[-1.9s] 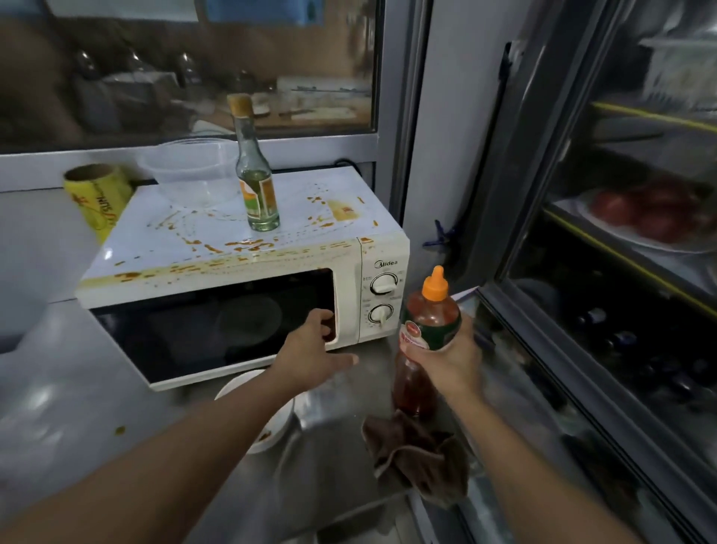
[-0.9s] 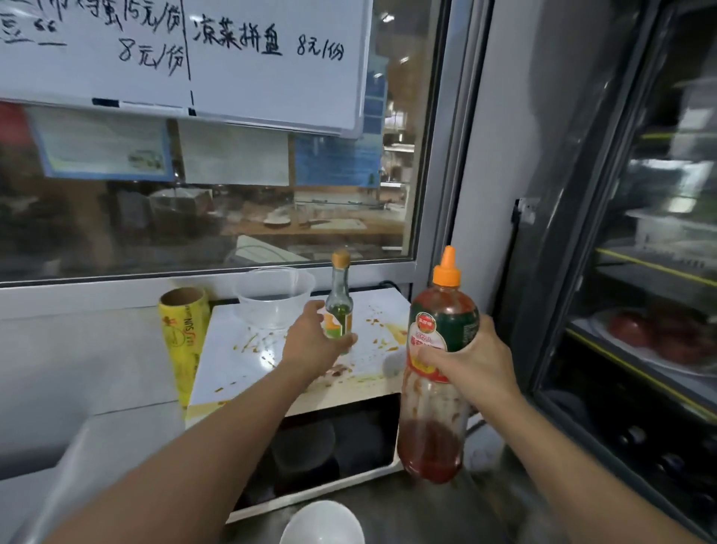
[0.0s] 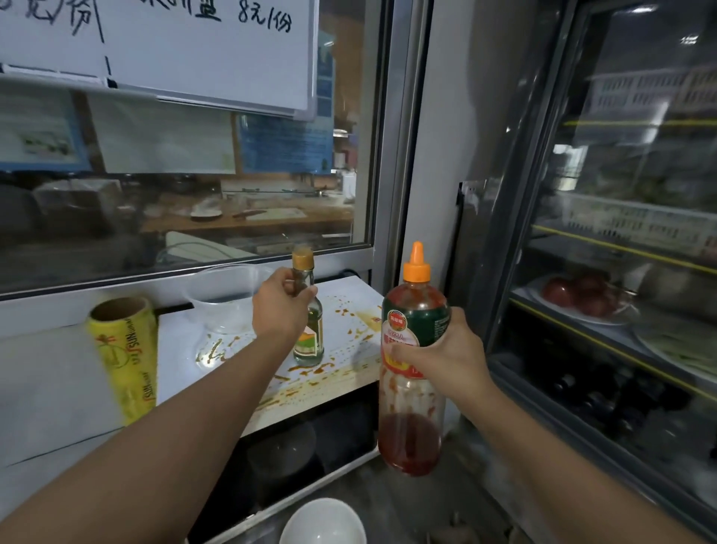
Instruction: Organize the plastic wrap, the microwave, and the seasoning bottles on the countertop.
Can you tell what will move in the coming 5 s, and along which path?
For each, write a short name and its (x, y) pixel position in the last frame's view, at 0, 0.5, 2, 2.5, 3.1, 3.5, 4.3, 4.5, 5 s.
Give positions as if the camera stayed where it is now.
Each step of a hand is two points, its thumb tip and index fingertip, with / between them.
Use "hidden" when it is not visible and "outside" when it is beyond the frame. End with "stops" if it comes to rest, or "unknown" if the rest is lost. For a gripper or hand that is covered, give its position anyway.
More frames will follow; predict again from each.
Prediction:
red sauce bottle with orange nozzle: (412, 365) (367, 433) hidden outside outside (38, 395) (58, 398) stops
small green glass bottle: (307, 314) (215, 408) hidden outside outside outside outside outside (33, 425)
left hand: (312, 283)/(304, 278) (218, 359)/(201, 353) unknown
right hand: (385, 348)/(424, 314) (323, 422)/(372, 350) unknown

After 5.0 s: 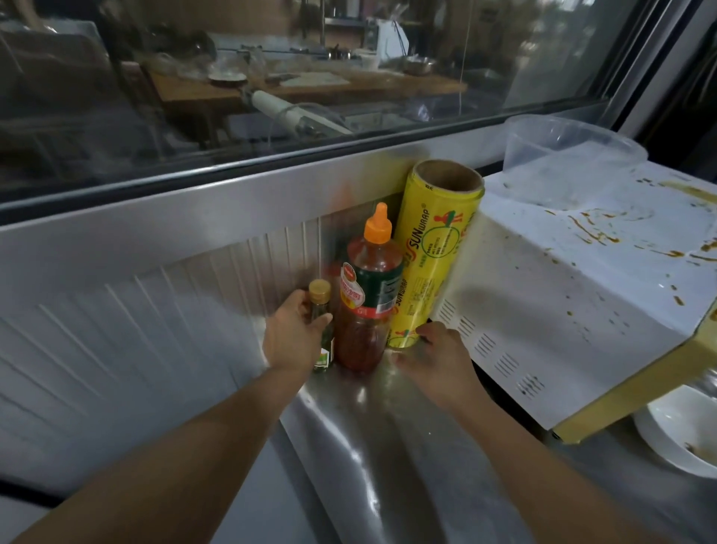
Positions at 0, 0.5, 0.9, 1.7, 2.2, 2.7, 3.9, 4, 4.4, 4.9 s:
clear plastic bowl: (568, 160) (568, 160) (568, 160) (568, 160) (568, 160) (563, 162) (616, 223) (621, 237) (607, 361) (610, 504)
left hand: (330, 313)/(316, 311) (341, 317)/(307, 291) (349, 341)/(318, 312) (610, 393)/(547, 331) (688, 249)/(583, 199) (586, 129)/(511, 116) (588, 209)/(573, 172) (597, 228)/(576, 185) (580, 378)/(554, 317) (585, 533)/(575, 483)
right hand: (392, 353)/(408, 326) (396, 361)/(422, 327) (434, 382)/(470, 338) (698, 470)/outside outside (710, 233)/outside outside outside outside outside

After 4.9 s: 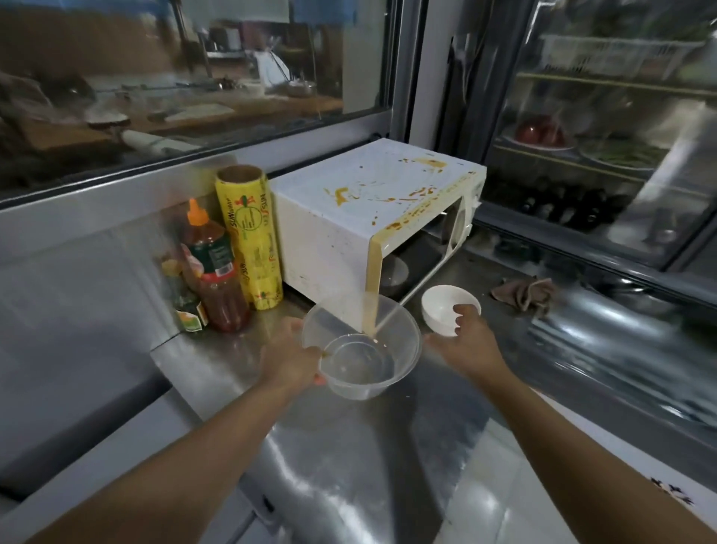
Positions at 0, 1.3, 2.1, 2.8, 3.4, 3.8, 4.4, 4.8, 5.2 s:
clear plastic bowl: (361, 348) (404, 374) (407, 376) (410, 373) (380, 381) (291, 377) (208, 361) (210, 357) (218, 352)
small white bowl: (448, 310) (461, 309) (408, 357) (404, 367) (375, 375) (280, 374) (188, 357) (187, 352) (193, 349)
left hand: (316, 351)/(310, 327) (368, 367)/(366, 352) (371, 389)/(365, 358) (380, 382)/(368, 358) (353, 390)/(339, 365) (257, 394)/(238, 375) (158, 373)/(152, 361) (160, 366)/(154, 354) (174, 369)/(157, 352)
right hand: (425, 334)/(453, 304) (467, 328)/(477, 325) (424, 378)/(432, 367) (434, 373)/(458, 341) (401, 379)/(419, 354) (306, 369)/(325, 343) (206, 350)/(232, 326) (208, 345)/(234, 321) (214, 348)/(241, 313)

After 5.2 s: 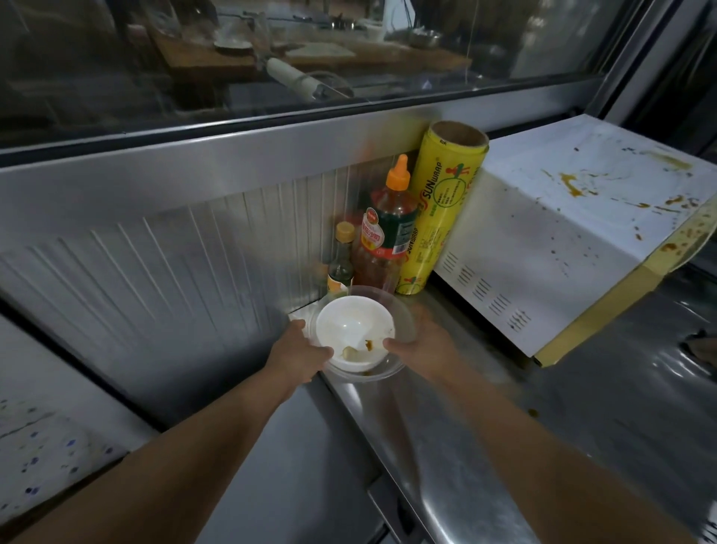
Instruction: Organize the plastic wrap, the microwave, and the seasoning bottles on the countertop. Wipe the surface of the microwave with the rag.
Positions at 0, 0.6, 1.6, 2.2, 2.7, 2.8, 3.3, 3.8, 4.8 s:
clear plastic bowl: (361, 334) (375, 340) stops
brown rag: (704, 351) (704, 351) (704, 351) (704, 351) (704, 351) (704, 351) (712, 356) (657, 363) outside
left hand: (334, 350)/(309, 322) (386, 356)/(356, 308) outside outside outside outside outside outside outside
right hand: (382, 340)/(408, 303) (444, 378)/(488, 309) outside outside outside outside outside outside outside

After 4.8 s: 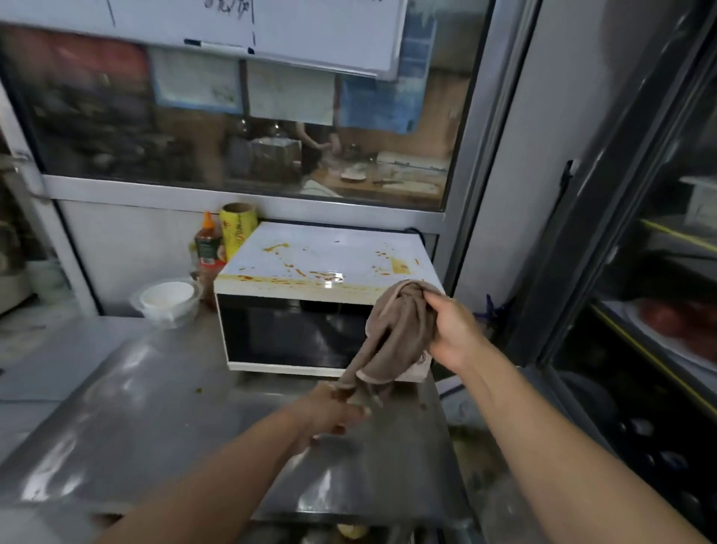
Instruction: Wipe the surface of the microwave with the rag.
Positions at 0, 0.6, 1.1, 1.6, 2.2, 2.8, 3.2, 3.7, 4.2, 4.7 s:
brown rag: (392, 334) (351, 339) (329, 355) (330, 341) (328, 333) (301, 322) (278, 317) (335, 325) (416, 294) (407, 306)
left hand: (373, 405)/(369, 400) (268, 312)/(264, 315) (248, 295)/(258, 297) (230, 310)/(244, 287) (230, 281)/(232, 288) (275, 277)/(269, 280) (248, 269)/(254, 267) (292, 265)/(286, 269) (384, 266)/(382, 253) (336, 304)/(338, 264)
right hand: (418, 292)/(402, 287) (388, 297)/(374, 294) (356, 297)/(338, 302) (407, 306)/(394, 307) (401, 327)/(404, 333) (307, 270)/(295, 271) (300, 283)/(275, 261) (359, 306)/(367, 275) (433, 274)/(434, 256) (403, 297)/(401, 266)

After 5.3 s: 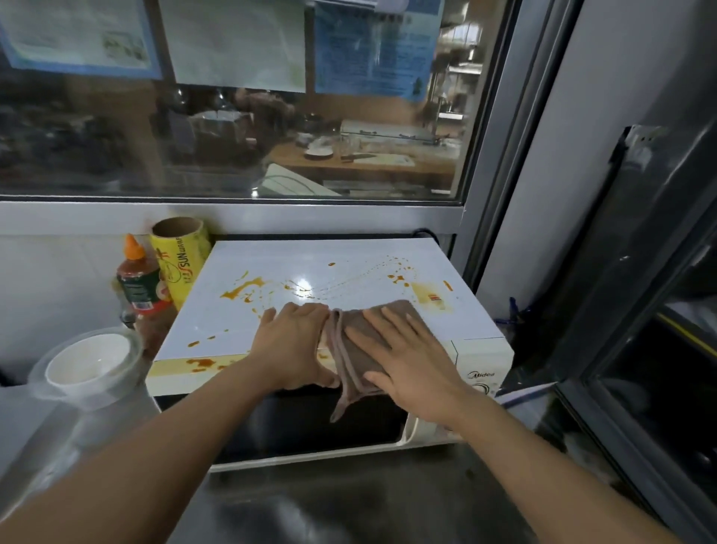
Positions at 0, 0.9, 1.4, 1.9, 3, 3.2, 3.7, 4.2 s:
brown rag: (375, 350) (412, 271) (413, 263) (377, 279) (281, 305) (273, 265) (253, 263) (217, 315)
left hand: (341, 376)/(334, 309) (372, 316)/(361, 285) (329, 298)/(303, 265) (328, 303)/(301, 264) (231, 305)/(210, 266) (209, 312)/(190, 281) (208, 314)/(197, 290) (195, 325)/(194, 317)
right hand: (362, 371)/(349, 323) (398, 262)/(398, 241) (403, 255)/(392, 235) (366, 272)/(350, 251) (263, 294)/(242, 277) (255, 254)/(243, 238) (238, 254)/(223, 242) (196, 311)/(166, 297)

